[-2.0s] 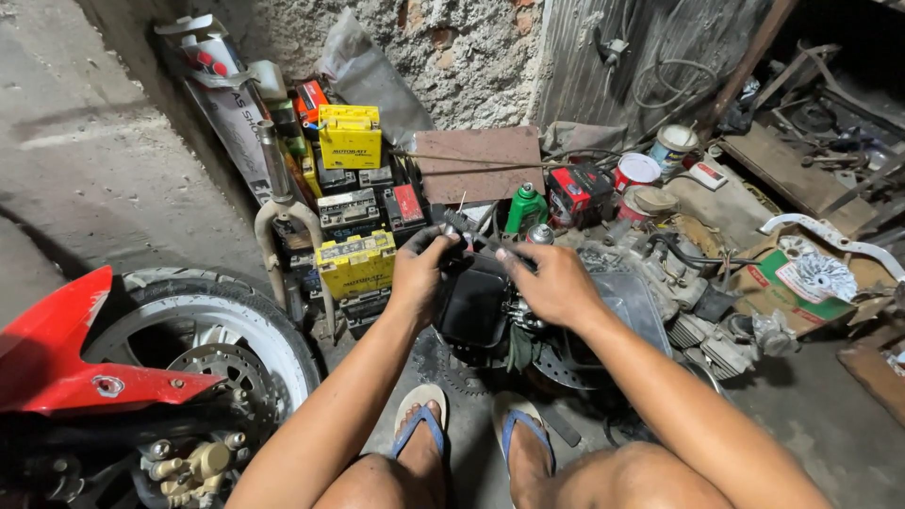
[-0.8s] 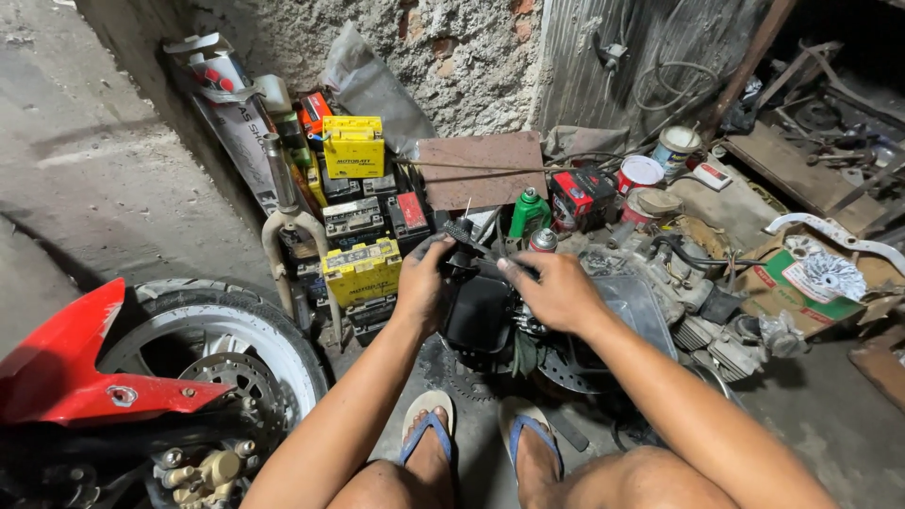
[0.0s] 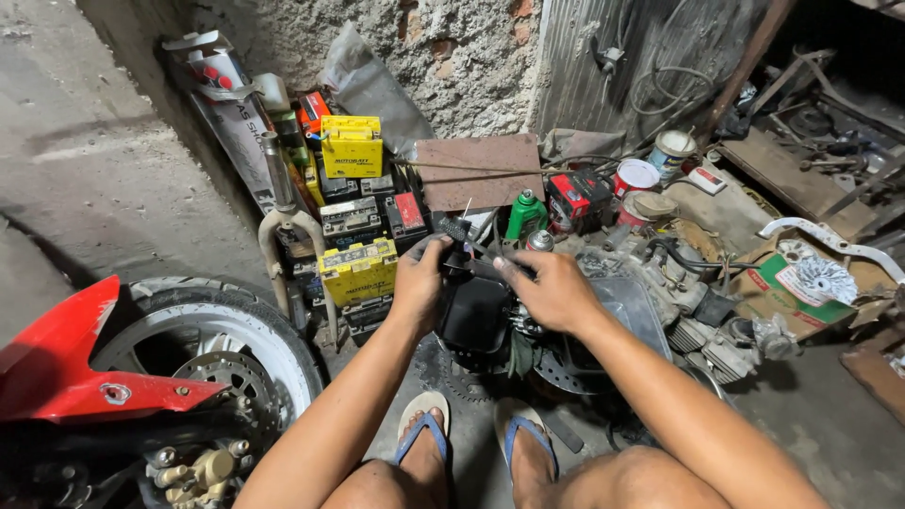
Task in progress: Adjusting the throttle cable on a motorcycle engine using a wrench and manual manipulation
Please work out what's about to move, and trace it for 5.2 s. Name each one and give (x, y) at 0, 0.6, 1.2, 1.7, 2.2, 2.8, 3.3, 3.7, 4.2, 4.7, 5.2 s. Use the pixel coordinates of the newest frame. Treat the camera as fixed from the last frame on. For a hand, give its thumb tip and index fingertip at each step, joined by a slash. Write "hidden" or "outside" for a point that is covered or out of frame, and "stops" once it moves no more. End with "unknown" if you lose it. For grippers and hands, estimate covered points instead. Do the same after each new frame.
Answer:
black carburetor slide with rubber diaphragm and needle: (457, 246) (454, 242) (440, 235) (452, 227) (435, 249) (446, 249) (435, 245) (448, 255) (458, 264) (463, 271) (465, 269)
dirty green-handled toothbrush: (492, 256) (516, 223) (503, 296) (504, 301) (496, 317) (508, 275) (506, 237) (500, 265) (512, 272) (517, 275) (519, 276)
left hand: (445, 241)/(449, 239) (448, 235)/(453, 236) (447, 243)/(432, 222) (454, 238)/(426, 219) (449, 265)/(442, 251) (449, 267)/(441, 243) (425, 263)/(420, 235) (446, 272)/(444, 240) (449, 283)/(452, 253) (450, 289)/(460, 253) (447, 286)/(452, 261)
right hand: (510, 267)/(506, 267) (530, 245)/(527, 246) (526, 302)/(528, 296) (521, 311)/(523, 298) (512, 323)/(518, 319) (541, 286)/(540, 274) (551, 262)/(550, 247) (517, 280)/(520, 257) (529, 286)/(533, 271) (535, 290)/(542, 275) (534, 286)/(543, 278)

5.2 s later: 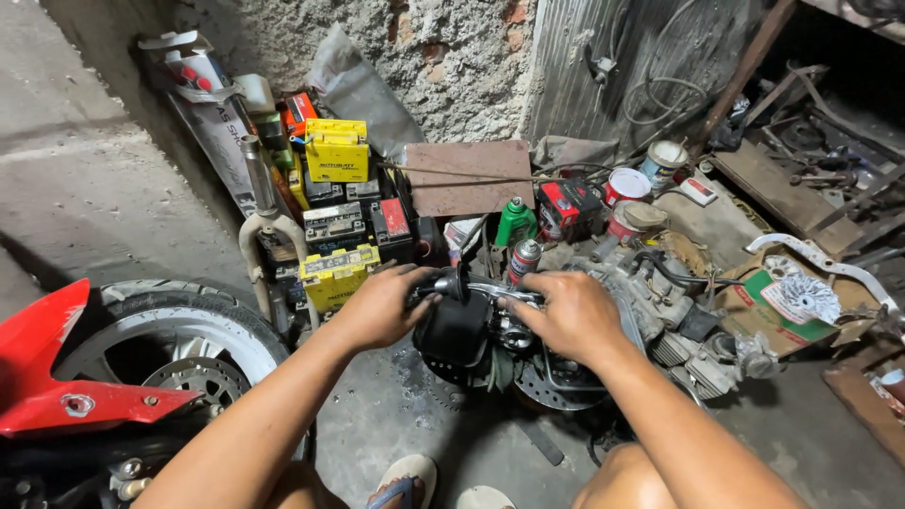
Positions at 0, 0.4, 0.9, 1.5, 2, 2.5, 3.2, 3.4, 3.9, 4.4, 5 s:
left hand: (431, 301)/(437, 275) (429, 300)/(426, 265) (425, 300)/(425, 261) (423, 300)/(424, 258) (411, 292)/(413, 264) (415, 292)/(417, 266) (415, 295)/(411, 263) (427, 300)/(412, 255) (430, 299)/(414, 257) (412, 301)/(408, 264) (423, 299)/(418, 260)

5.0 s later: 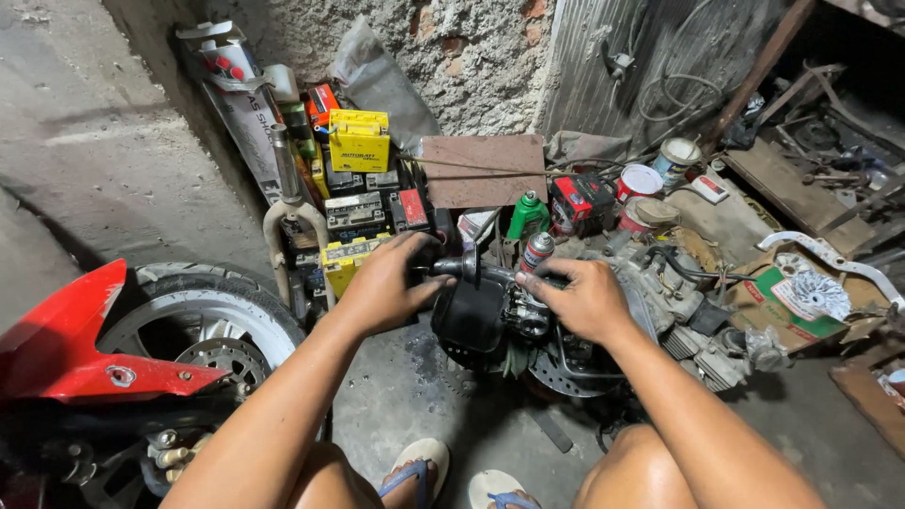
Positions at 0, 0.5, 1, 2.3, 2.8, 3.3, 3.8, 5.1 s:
black carburetor slide with rubber diaphragm and needle: (458, 266) (461, 265) (458, 264) (448, 260) (443, 243) (438, 227) (445, 237) (451, 248)
dirty green-handled toothbrush: (519, 276) (519, 274) (515, 274) (512, 272) (518, 267) (515, 242) (510, 249) (516, 257)
left hand: (445, 284)/(440, 246) (439, 284)/(435, 251) (437, 285)/(436, 252) (437, 283)/(432, 246) (436, 272)/(423, 244) (431, 252)/(421, 226) (443, 262)/(434, 235) (445, 271)/(439, 242)
right hand: (531, 283)/(536, 284) (529, 282)/(535, 281) (529, 282)/(536, 280) (531, 281)/(534, 281) (534, 275)/(535, 274) (546, 258)/(542, 259) (532, 263)/(532, 262) (536, 273)/(536, 270)

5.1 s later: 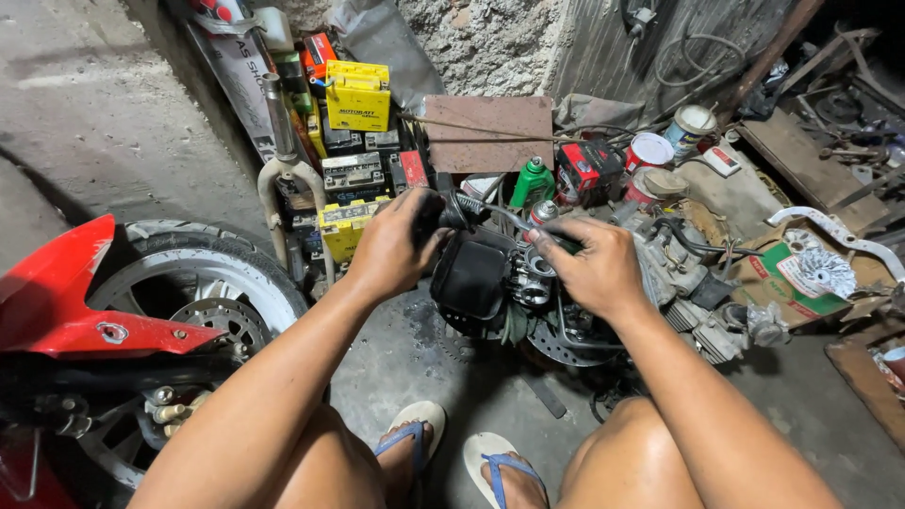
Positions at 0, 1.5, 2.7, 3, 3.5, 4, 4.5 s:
left hand: (444, 236)/(438, 204) (445, 236)/(443, 205) (440, 235)/(436, 207) (438, 225)/(426, 205) (437, 220)/(419, 202) (442, 226)/(427, 205) (448, 227)/(436, 205)

